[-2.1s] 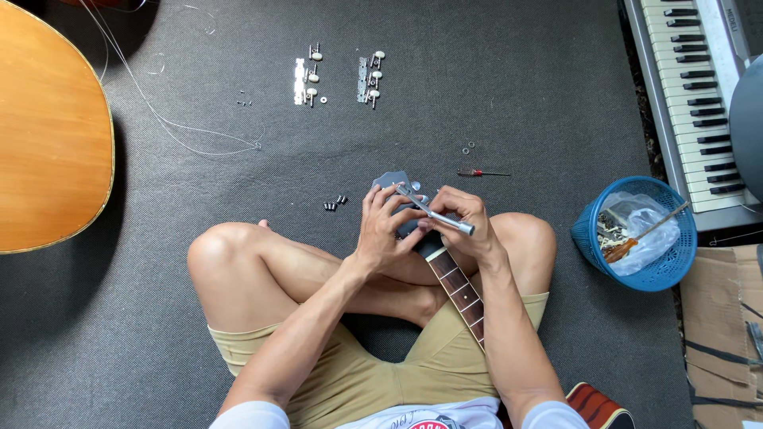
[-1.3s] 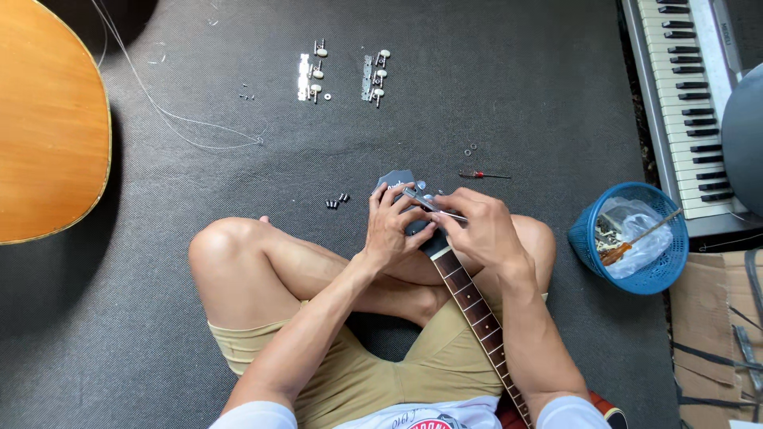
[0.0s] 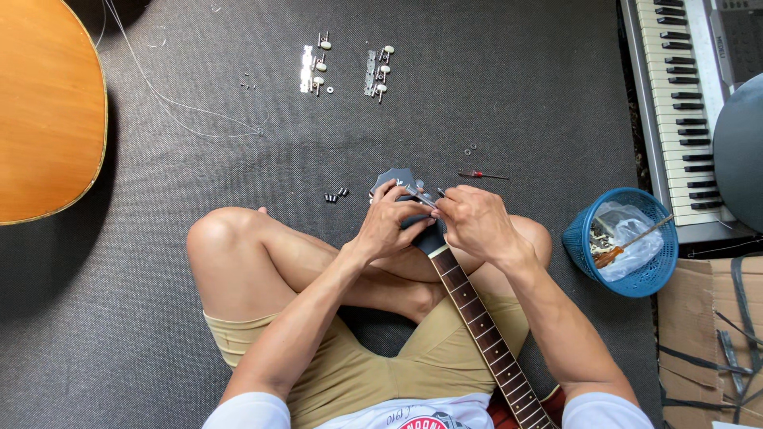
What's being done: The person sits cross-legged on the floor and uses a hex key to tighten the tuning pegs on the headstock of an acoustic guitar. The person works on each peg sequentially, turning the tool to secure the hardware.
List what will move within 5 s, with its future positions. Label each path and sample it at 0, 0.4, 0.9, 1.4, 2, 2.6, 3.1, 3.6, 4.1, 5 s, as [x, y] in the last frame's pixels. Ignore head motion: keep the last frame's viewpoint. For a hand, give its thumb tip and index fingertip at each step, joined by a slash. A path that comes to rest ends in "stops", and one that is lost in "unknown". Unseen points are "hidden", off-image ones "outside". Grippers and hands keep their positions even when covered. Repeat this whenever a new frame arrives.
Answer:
silver Y-shaped socket wrench: [424, 201] [427, 202] [429, 207] [429, 199] [423, 201] [425, 199] [426, 213] [432, 210] [435, 195] [432, 216]
left hand: [430, 220]/[430, 212] [387, 180]/[382, 181] [387, 188]/[382, 179] [418, 209]/[404, 208] [432, 222]/[415, 215] [427, 223]/[412, 215] [426, 219]/[413, 214] [424, 220]/[414, 214] [429, 217]/[418, 209] [425, 218]/[415, 224]

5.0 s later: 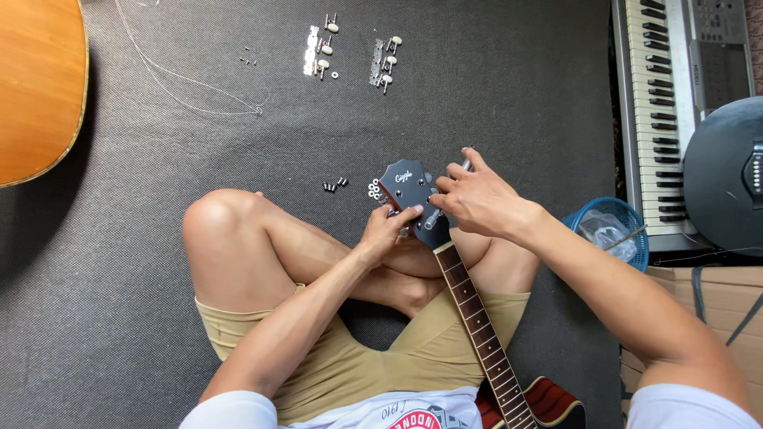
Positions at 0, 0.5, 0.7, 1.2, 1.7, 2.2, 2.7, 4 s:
silver Y-shaped socket wrench: [439, 211] [449, 189] [448, 190] [441, 192] [435, 196] [432, 215] [437, 220] [451, 204]
left hand: [433, 212]/[419, 218] [400, 174]/[392, 188] [418, 196]/[417, 192] [399, 183]/[377, 148] [430, 216]/[412, 209] [402, 194]/[372, 221] [433, 218]/[430, 212] [444, 212]/[449, 199]
right hand: [446, 209]/[445, 203] [460, 202]/[472, 209] [457, 204]/[472, 210] [449, 208]/[463, 212] [448, 211]/[459, 213] [443, 215]/[442, 206] [452, 210]/[438, 198] [443, 206]/[444, 206]

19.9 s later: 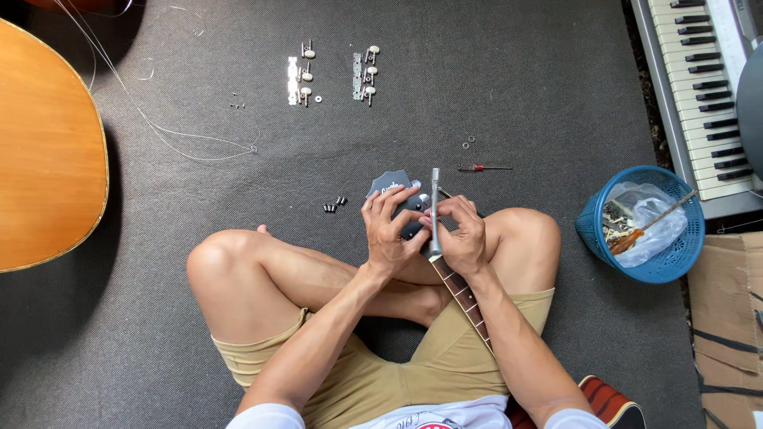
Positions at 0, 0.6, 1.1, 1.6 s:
silver Y-shaped socket wrench: [434, 214] [433, 214] [483, 197] [494, 185]
right hand: [422, 216]/[427, 216] [422, 217]/[429, 216] [476, 198]/[468, 192] [488, 191]/[480, 184]

